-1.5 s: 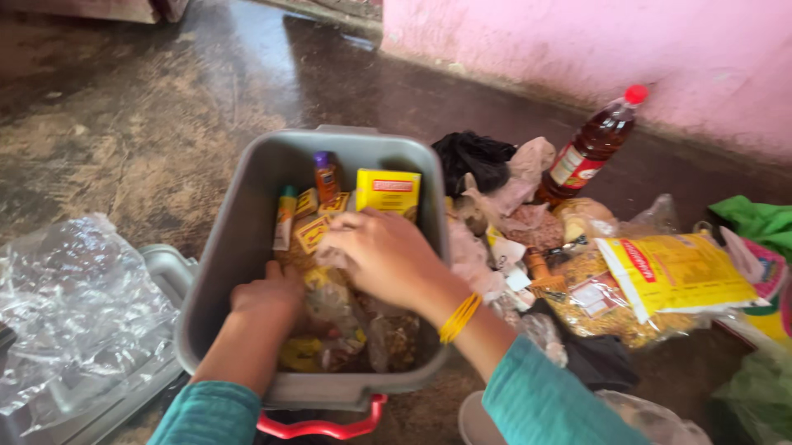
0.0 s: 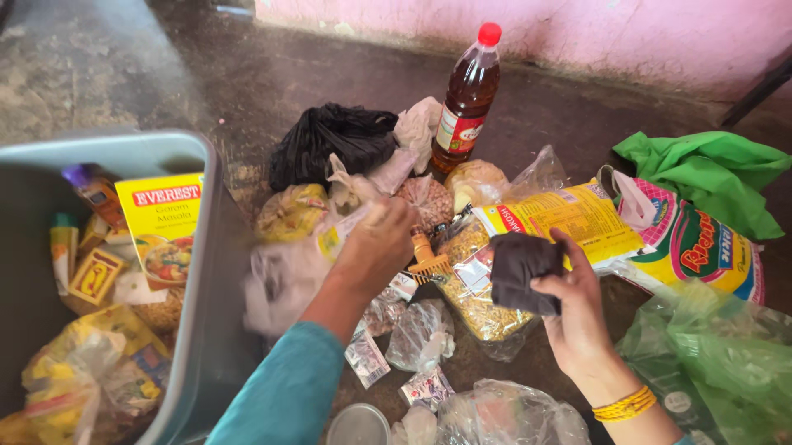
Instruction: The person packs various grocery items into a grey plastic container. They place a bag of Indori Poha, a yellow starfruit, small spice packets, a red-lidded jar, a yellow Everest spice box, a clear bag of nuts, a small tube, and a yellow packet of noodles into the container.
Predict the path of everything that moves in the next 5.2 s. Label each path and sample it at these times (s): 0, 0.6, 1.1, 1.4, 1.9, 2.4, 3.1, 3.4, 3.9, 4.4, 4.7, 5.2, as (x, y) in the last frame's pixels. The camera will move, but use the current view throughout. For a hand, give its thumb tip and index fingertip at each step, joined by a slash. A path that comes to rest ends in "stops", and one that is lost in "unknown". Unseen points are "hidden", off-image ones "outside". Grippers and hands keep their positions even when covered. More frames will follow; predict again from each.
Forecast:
white and yellow Odonil packet: (344, 232) (410, 301) (371, 270) (413, 301) (381, 303) (409, 244) (375, 257) (353, 246) (248, 275) outside outside (4, 314)
dark wiping cloth: (526, 272) (441, 226) (451, 286) (452, 202) (380, 248) (482, 264) (350, 291) (362, 265) (395, 291) (418, 308) stops
left hand: (398, 243)/(392, 236) (393, 342)/(416, 271) (328, 279)/(341, 244) (398, 327)/(406, 279) (414, 318)/(421, 287) (305, 291)/(259, 254) (303, 321)/(371, 294) (317, 317)/(374, 286) (66, 321)/(176, 245) outside outside outside
right hand: (538, 282)/(547, 239) (438, 257)/(437, 202) (432, 356)/(425, 280) (446, 237)/(440, 180) (393, 314)/(385, 245) (445, 313)/(455, 274) (334, 384)/(341, 293) (316, 362)/(323, 287) (392, 306)/(398, 268) outside/(6, 188) outside outside

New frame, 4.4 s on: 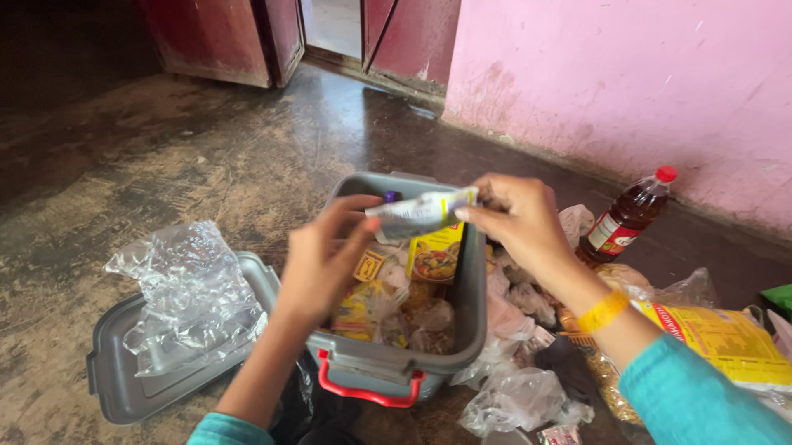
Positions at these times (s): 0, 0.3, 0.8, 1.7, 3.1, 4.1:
white and yellow Odonil packet: (423, 208) (343, 257) (345, 270) (332, 297) stops
dark wiping cloth: (566, 365) (566, 365) (566, 365) (566, 365) (644, 345) (680, 326)
small white box: (541, 336) (541, 336) (541, 336) (541, 336) (550, 324) (580, 305)
left hand: (373, 224)/(372, 206) (298, 246)/(302, 240) (329, 278)/(333, 265) (553, 335)/(550, 330) (573, 311)/(556, 316) (587, 305)/(599, 290)
right hand: (459, 215)/(460, 208) (373, 234)/(367, 226) (351, 263)/(341, 249) (563, 329)/(559, 320) (658, 325)/(661, 292) (674, 397)/(646, 374)

